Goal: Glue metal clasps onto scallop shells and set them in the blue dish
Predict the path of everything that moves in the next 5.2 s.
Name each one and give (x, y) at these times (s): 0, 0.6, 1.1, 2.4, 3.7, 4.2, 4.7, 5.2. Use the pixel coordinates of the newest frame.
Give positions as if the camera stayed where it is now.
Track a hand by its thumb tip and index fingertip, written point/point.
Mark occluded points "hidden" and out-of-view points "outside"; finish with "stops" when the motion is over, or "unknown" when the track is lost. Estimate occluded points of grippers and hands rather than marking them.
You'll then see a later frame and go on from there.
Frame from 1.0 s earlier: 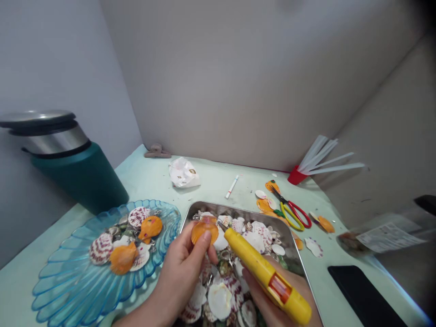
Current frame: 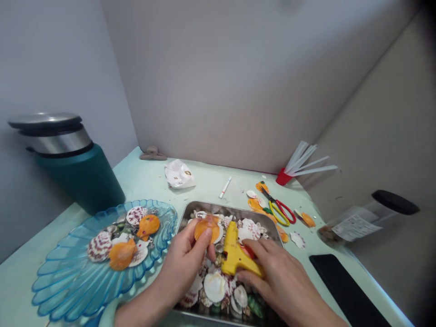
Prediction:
orange scallop shell with metal clasp: (206, 230) (212, 236) (217, 236) (218, 238) (220, 242) (220, 238) (219, 239) (221, 242)
left hand: (212, 228)/(213, 244) (216, 232)/(216, 246) (222, 238)/(223, 240) (211, 226)/(214, 228) (223, 246)/(223, 235) (218, 233)/(218, 231) (219, 237)/(219, 236) (219, 241)/(220, 240)
right hand: (246, 269)/(244, 250) (231, 238)/(229, 243) (235, 231)/(233, 244) (234, 235)/(226, 239) (232, 242)/(221, 242) (227, 242)/(221, 238) (231, 243)/(220, 245) (232, 246)/(220, 246)

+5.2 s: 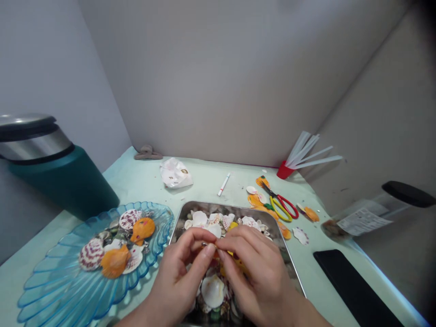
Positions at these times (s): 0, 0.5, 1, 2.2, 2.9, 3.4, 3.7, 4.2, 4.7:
orange scallop shell with metal clasp: (216, 247) (214, 251) (212, 253) (211, 249) (210, 254) (211, 254) (210, 249) (209, 257) (209, 256)
left hand: (214, 246)/(216, 244) (224, 250)/(224, 244) (221, 246)/(222, 265) (220, 243)/(224, 244) (224, 252)/(221, 294) (222, 253)/(219, 288) (214, 253)/(225, 259) (223, 255)/(215, 296) (221, 247)/(210, 290)
right hand: (228, 252)/(216, 252) (233, 240)/(221, 241) (228, 242)/(217, 231) (225, 242)/(222, 244) (227, 248)/(216, 240) (227, 248)/(218, 247) (227, 250)/(216, 245) (228, 250)/(218, 249) (226, 247)/(218, 243)

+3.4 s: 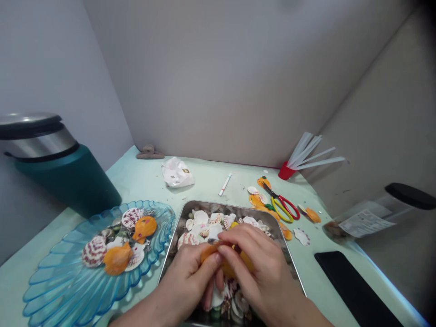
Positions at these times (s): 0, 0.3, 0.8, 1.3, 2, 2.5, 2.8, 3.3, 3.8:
orange scallop shell with metal clasp: (213, 253) (212, 248) (211, 256) (211, 255) (218, 254) (215, 238) (216, 245) (214, 244) (216, 247)
left hand: (224, 252)/(221, 287) (216, 252)/(226, 258) (224, 254)/(216, 294) (223, 246)/(212, 288) (212, 242)/(235, 245) (219, 246)/(210, 217) (221, 260)/(211, 219) (224, 252)/(220, 234) (218, 242)/(222, 234)
right hand: (229, 247)/(219, 246) (229, 249)/(218, 244) (230, 249)/(219, 248) (228, 246)/(220, 242) (235, 246)/(219, 239) (235, 230)/(229, 245) (226, 241)/(223, 250) (228, 242)/(223, 248) (229, 235)/(222, 244)

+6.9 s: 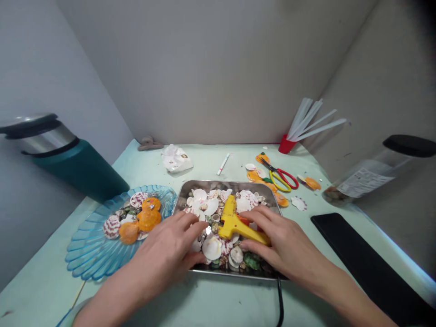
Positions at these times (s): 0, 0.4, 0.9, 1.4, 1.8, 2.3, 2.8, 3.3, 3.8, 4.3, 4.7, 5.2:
yellow hot glue gun: (235, 225) (234, 224) (254, 198) (261, 198) (262, 196) (263, 197) (266, 196) (266, 196) (274, 187) (250, 195) (259, 203) (268, 203)
white scallop shell with metal clasp: hidden hidden hidden hidden hidden hidden hidden hidden hidden (223, 228) (228, 228) (234, 226)
left hand: (198, 248)/(205, 231) (192, 243)/(205, 239) (194, 233)/(203, 224) (193, 243)/(207, 228) (195, 234)/(208, 223) (199, 231)/(213, 221) (235, 219)/(235, 204) (221, 231)/(234, 211) (235, 211)/(232, 191) (228, 201)/(229, 189) (227, 201)/(216, 185) (230, 204)/(231, 198)
right hand: (244, 240)/(240, 219) (247, 241)/(239, 219) (256, 220)/(257, 193) (259, 216)/(262, 193) (262, 216)/(264, 193) (263, 216)/(265, 193) (265, 214)/(267, 193) (266, 214)/(268, 192) (271, 211)/(266, 194) (242, 215)/(248, 199) (244, 212)/(246, 208) (244, 213)/(248, 217)

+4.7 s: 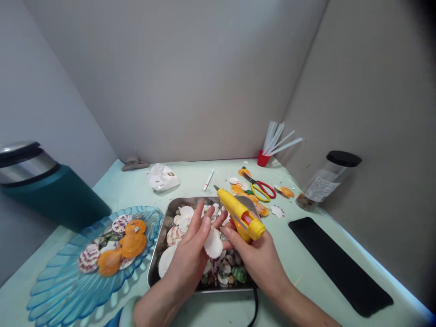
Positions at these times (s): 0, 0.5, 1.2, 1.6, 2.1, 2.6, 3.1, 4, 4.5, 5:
yellow hot glue gun: (240, 214) (246, 214) (241, 229) (238, 236) (240, 237) (237, 240) (238, 240) (240, 239) (241, 240) (239, 243)
white scallop shell with metal clasp: (213, 243) (219, 239) (200, 228) (198, 229) (200, 229) (197, 229) (197, 229) (195, 225) (196, 226) (197, 229)
left hand: (210, 216)/(201, 201) (214, 218)/(215, 212) (203, 217)/(207, 246) (202, 222)/(203, 254) (202, 224)/(200, 255) (200, 223)/(198, 257) (199, 224)/(198, 256) (198, 222)/(197, 251) (199, 222)/(199, 255) (199, 223)/(199, 257)

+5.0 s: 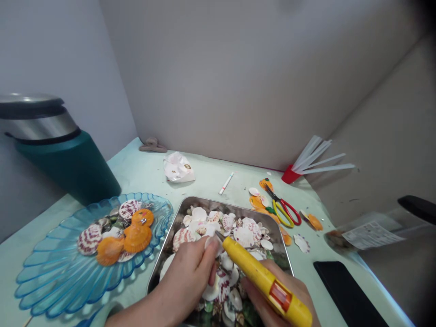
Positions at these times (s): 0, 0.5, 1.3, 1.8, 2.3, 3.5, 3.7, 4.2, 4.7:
left hand: (218, 238)/(211, 282) (218, 239)/(211, 280) (215, 235)/(209, 276) stops

